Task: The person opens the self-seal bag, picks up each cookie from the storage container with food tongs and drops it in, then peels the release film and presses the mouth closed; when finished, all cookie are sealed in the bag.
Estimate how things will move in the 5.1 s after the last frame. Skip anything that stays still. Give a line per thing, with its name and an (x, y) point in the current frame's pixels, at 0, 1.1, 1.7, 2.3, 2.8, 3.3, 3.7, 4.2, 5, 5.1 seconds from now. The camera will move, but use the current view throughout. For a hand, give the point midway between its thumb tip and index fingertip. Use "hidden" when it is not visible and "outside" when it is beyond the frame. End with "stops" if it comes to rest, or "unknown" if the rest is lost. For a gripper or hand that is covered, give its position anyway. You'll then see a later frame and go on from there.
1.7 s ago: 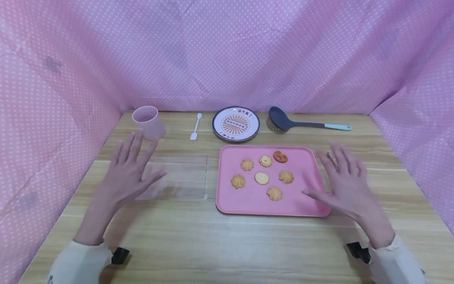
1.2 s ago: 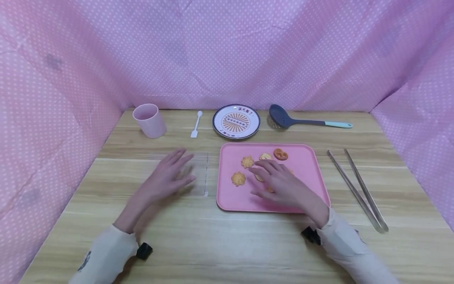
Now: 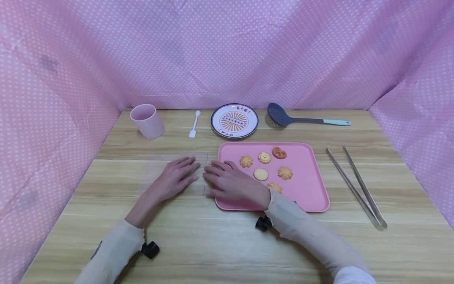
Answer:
left hand: (195, 171) (186, 165) stops
right hand: (202, 185) (201, 189) (201, 184) (224, 177) (251, 175) (283, 172) (308, 172) (340, 173) (361, 181) (361, 182)

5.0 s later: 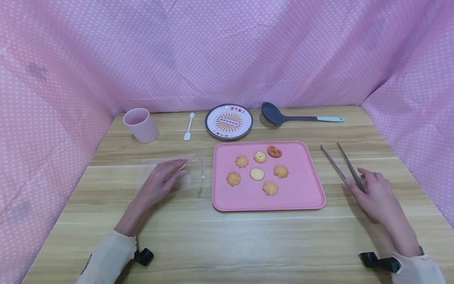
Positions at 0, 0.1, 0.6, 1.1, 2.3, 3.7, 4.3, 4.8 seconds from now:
metal food tongs: (353, 182) (353, 182) (352, 182) (352, 182) (339, 171) (298, 172) (285, 174) (279, 174)
right hand: (356, 176) (356, 178) (354, 181) (355, 181) (341, 175) (301, 175) (289, 177) (284, 178)

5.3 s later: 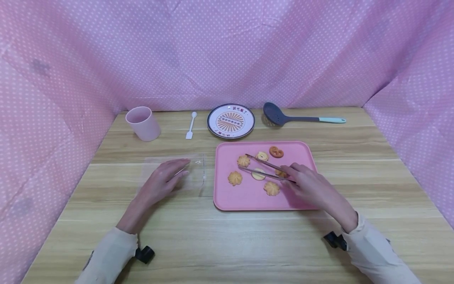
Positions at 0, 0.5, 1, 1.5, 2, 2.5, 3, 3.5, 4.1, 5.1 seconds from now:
metal food tongs: (279, 174) (279, 174) (279, 174) (274, 173) (263, 174) (250, 176) (240, 178) (233, 178) (224, 176) (215, 176)
flower-shaped butter cookie: (244, 161) (243, 162) (243, 161) (238, 162) (224, 165) (211, 169) (201, 173) (197, 174) (189, 175) hidden
right hand: (283, 178) (281, 178) (282, 178) (277, 178) (265, 180) (252, 180) (241, 182) (234, 182) (225, 180) (215, 180)

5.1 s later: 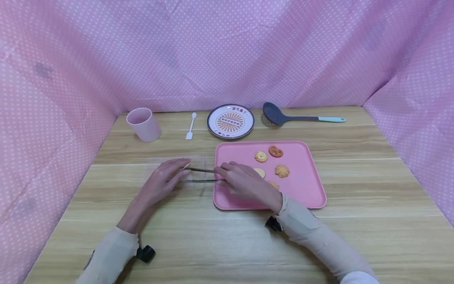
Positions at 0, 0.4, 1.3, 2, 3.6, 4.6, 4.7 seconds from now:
metal food tongs: (215, 176) (221, 175) (245, 173) (274, 170) (297, 171) stops
right hand: (214, 179) (220, 178) (244, 177) (277, 174) (303, 176) stops

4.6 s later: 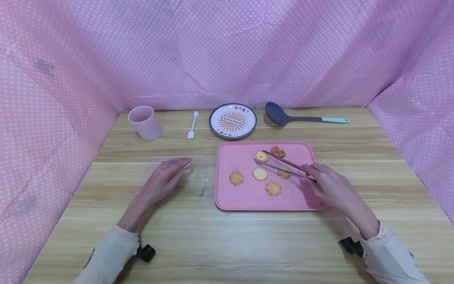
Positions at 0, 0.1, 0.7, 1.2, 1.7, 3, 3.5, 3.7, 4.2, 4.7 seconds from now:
metal food tongs: (297, 171) (296, 171) (279, 171) (268, 173) (256, 174) (229, 175) (219, 176) (216, 176) (212, 175) (222, 176)
pale ring cookie with a center hole: (261, 157) (260, 156) (244, 159) (231, 163) (217, 166) (191, 171) hidden hidden hidden hidden
right hand: (303, 177) (303, 177) (287, 177) (273, 179) (261, 178) (229, 179) (220, 179) (217, 179) (213, 178) (222, 179)

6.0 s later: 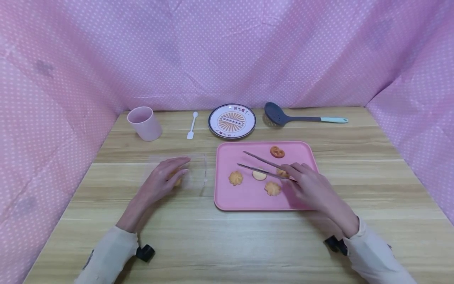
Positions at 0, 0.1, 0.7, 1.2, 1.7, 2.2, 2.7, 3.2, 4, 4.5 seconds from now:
metal food tongs: (278, 171) (284, 171) (304, 170) (311, 170) (311, 170) (311, 170) (309, 170) (307, 170) (304, 168) (293, 170)
brown pretzel-shaped cookie: (277, 152) (277, 152) (277, 152) (277, 152) (277, 152) (277, 152) (275, 153) (273, 153) (270, 155) (259, 157)
right hand: (284, 177) (290, 176) (309, 175) (316, 175) (317, 175) (318, 175) (317, 175) (315, 174) (311, 175) (300, 176)

